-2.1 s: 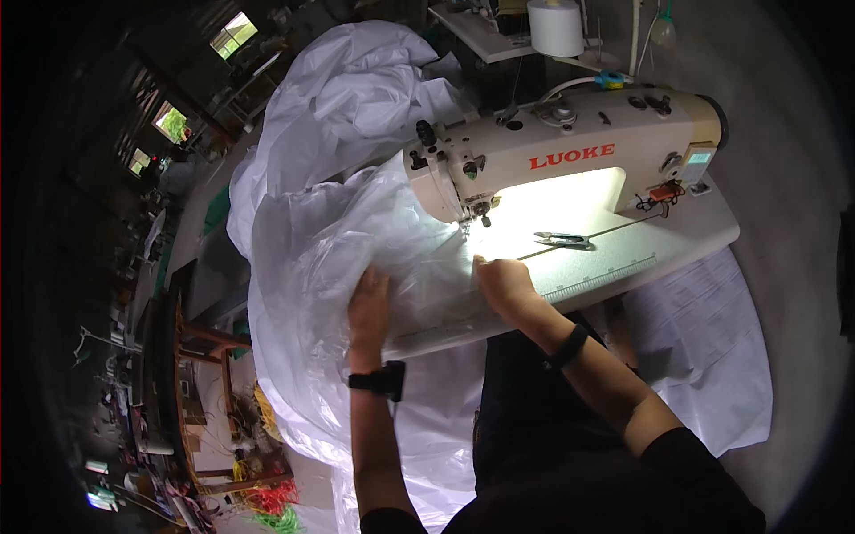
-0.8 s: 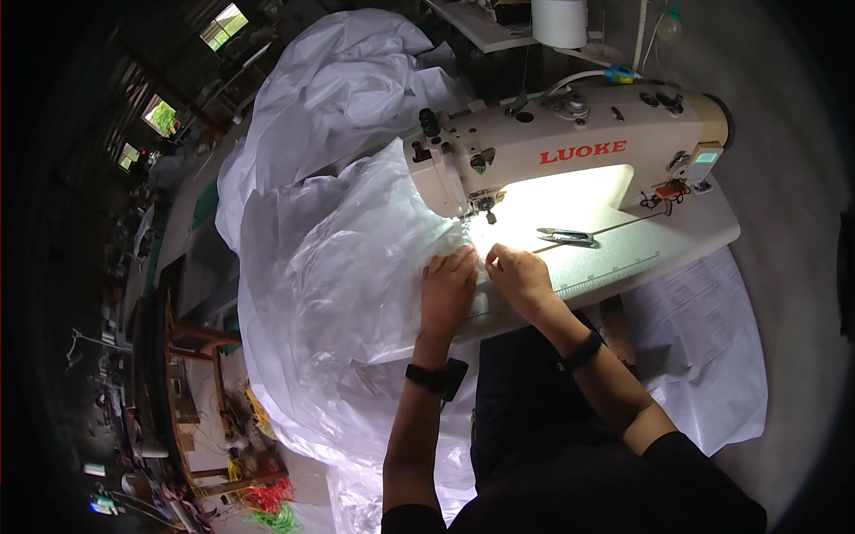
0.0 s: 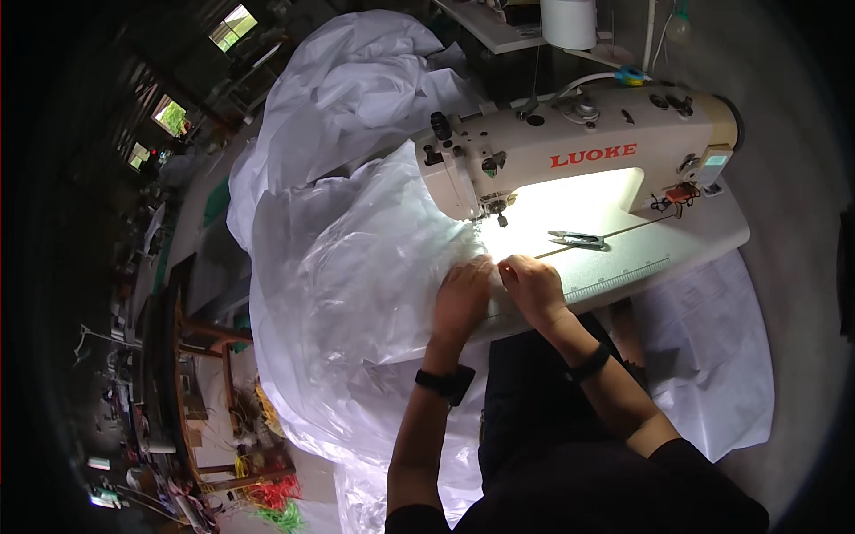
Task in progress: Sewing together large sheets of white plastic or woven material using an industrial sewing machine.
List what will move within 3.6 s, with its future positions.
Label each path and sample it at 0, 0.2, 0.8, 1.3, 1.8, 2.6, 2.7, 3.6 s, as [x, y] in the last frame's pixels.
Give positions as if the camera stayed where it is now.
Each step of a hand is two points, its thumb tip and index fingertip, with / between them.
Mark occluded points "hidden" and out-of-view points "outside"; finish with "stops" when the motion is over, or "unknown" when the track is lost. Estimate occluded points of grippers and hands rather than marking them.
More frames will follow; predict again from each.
large white woven bag with clear plastic liner: [358, 291] [357, 287] [359, 288] [343, 290] [336, 294] [321, 294] [316, 299] [320, 335]
metal thread snips: [578, 240] [578, 240] [578, 240] [578, 240] [584, 231] [585, 235] [584, 236] [509, 257]
left hand: [485, 281]/[489, 263] [486, 283]/[490, 265] [477, 290]/[478, 274] [461, 251]/[460, 239] [456, 237]/[446, 221] [403, 246]/[393, 231] [393, 254]/[381, 239] [395, 318]/[380, 304]
right hand: [504, 268]/[507, 271] [504, 268]/[507, 271] [503, 288]/[502, 285] [498, 267]/[495, 259] [591, 233]/[596, 230] [580, 242]/[590, 233] [580, 241]/[591, 232] [516, 254]/[508, 245]

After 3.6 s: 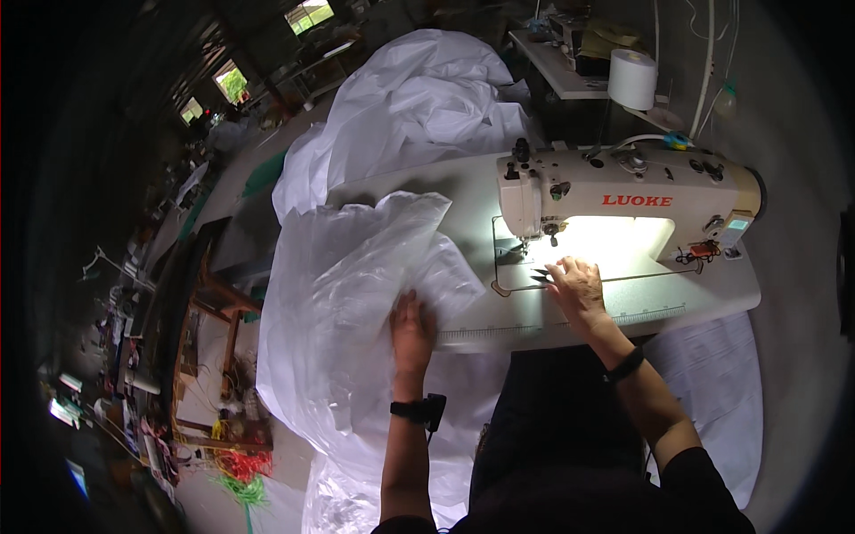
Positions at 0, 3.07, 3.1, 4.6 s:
large white woven bag with clear plastic liner: [354, 314] [360, 311] [362, 310] [382, 343]
metal thread snips: [549, 278] [570, 283] stops
left hand: [429, 315]/[418, 300] [303, 414]/[297, 397] [302, 407]/[289, 389] [500, 400]/[492, 393]
right hand: [552, 280]/[547, 270] outside outside outside

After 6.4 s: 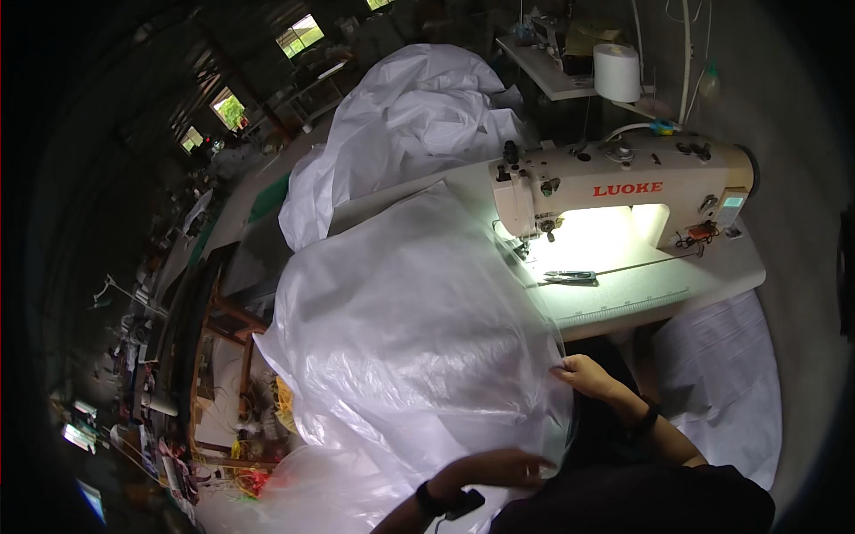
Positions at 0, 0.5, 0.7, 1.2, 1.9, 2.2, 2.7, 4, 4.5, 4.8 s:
large white woven bag with clear plastic liner: [407, 340] [413, 324] [428, 290] [492, 342] [696, 304] stops
white woven sheet: [721, 380] [721, 380] [721, 380] [721, 380] [744, 377] [744, 374] [748, 368] [746, 389] [741, 396] [731, 395]
white woven sheet: hidden hidden hidden hidden hidden hidden hidden [786, 462] [760, 462] [771, 442]
left hand: [537, 469]/[548, 458] [443, 246]/[423, 226] [470, 237]/[451, 213] [470, 242]/[469, 223] [651, 374]/[652, 366] [651, 359]/[644, 348] [668, 353]/[663, 346] [672, 334]/[670, 339] [627, 465]/[624, 470] [668, 390]/[665, 376]
right hand: [550, 372]/[558, 377] [541, 394]/[539, 393] [542, 422]/[541, 416] [587, 407]/[588, 400] [707, 382]/[708, 381] [714, 382]/[711, 381] [725, 380]/[719, 382] unknown

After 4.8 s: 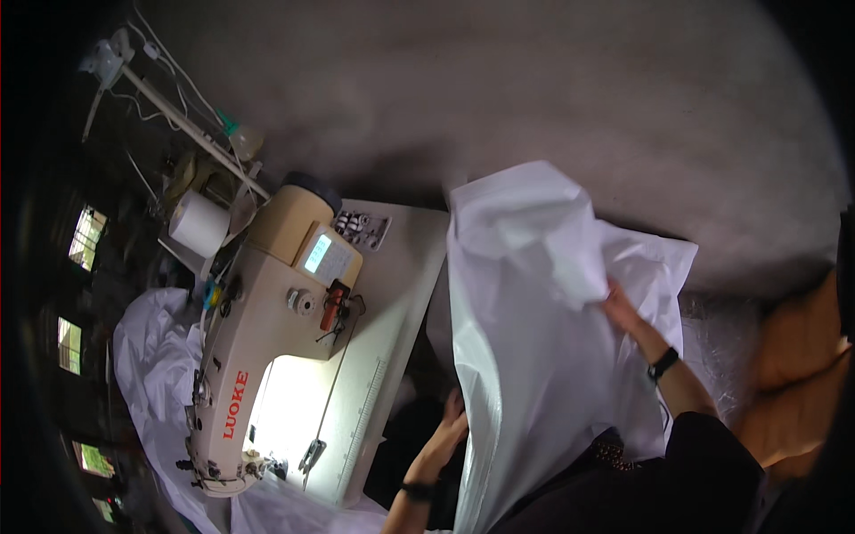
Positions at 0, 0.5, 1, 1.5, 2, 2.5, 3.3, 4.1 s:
white woven sheet: [534, 354] [546, 357] [516, 383] [350, 484] outside outside outside outside
white woven sheet: [641, 287] [602, 238] [605, 254] [618, 225] [565, 291] [535, 342] stops
left hand: [477, 415]/[470, 394] [447, 427]/[452, 415] [466, 435]/[469, 423] [388, 465]/[386, 452] outside outside unknown
right hand: [585, 300]/[580, 278] [629, 298]/[624, 268] [648, 253]/[644, 245] [678, 173]/[669, 154] [575, 270]/[553, 237] [336, 465]/[313, 452] [255, 533]/outside [288, 510]/[294, 516]

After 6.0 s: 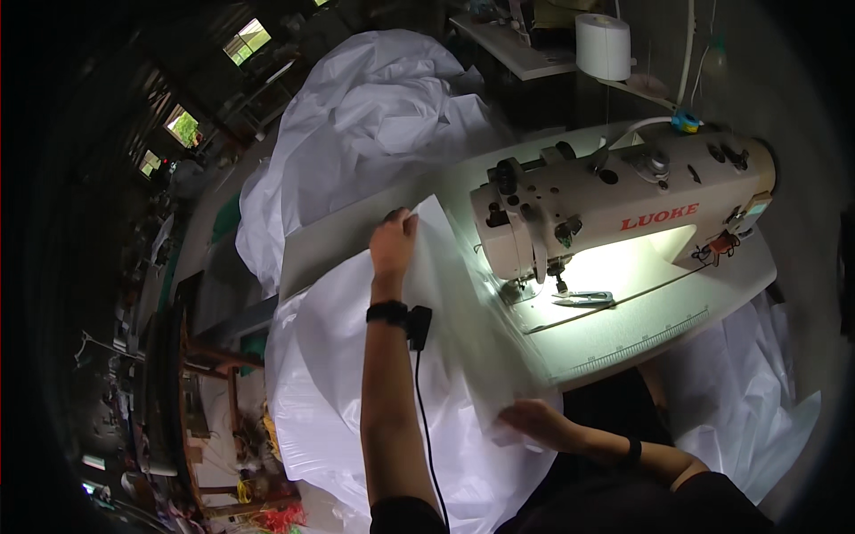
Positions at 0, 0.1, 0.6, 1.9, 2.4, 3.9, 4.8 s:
large white woven bag with clear plastic liner: [354, 400] [355, 393] [363, 431] [355, 428] [363, 451] [362, 453] [373, 446]
white woven sheet: [427, 354] [438, 353] [460, 392] [451, 394] [489, 404] [477, 418] [463, 400]
left hand: [414, 219]/[407, 216] [424, 222]/[418, 221] [459, 268]/[451, 266] [459, 275]/[450, 270] [508, 310]/[501, 306] [522, 317]/[528, 304] [533, 327]/[522, 299]
right hand: [499, 429]/[496, 418] [518, 401]/[513, 404] [567, 422]/[568, 401] [527, 422]/[518, 417] [567, 441]/[565, 437] [551, 388]/[550, 364] [546, 368]/[540, 338]

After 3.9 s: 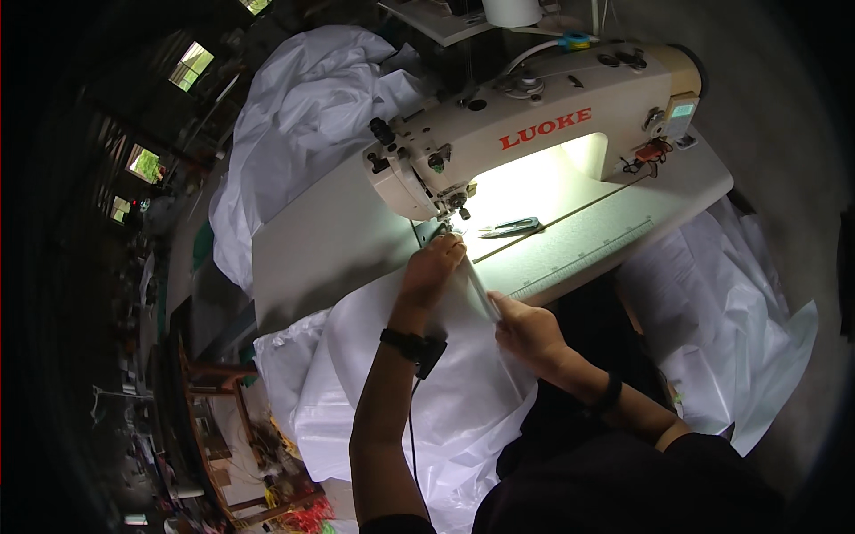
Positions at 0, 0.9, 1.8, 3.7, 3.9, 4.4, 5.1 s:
white woven sheet: [434, 360] [419, 346] [414, 330] [421, 346] [421, 351] [421, 368] [425, 380]
left hand: [460, 259]/[464, 246] [473, 267]/[457, 242] [469, 270]/[461, 247] [443, 443]/[414, 426] [453, 478]/[435, 456] [449, 487]/[451, 485] [455, 479]/[448, 480]
right hand: [499, 321]/[492, 297] [491, 302]/[482, 276] [473, 206]/[479, 208] [520, 436]/[522, 433] [516, 444]/[513, 433] [524, 453]/[523, 441] outside

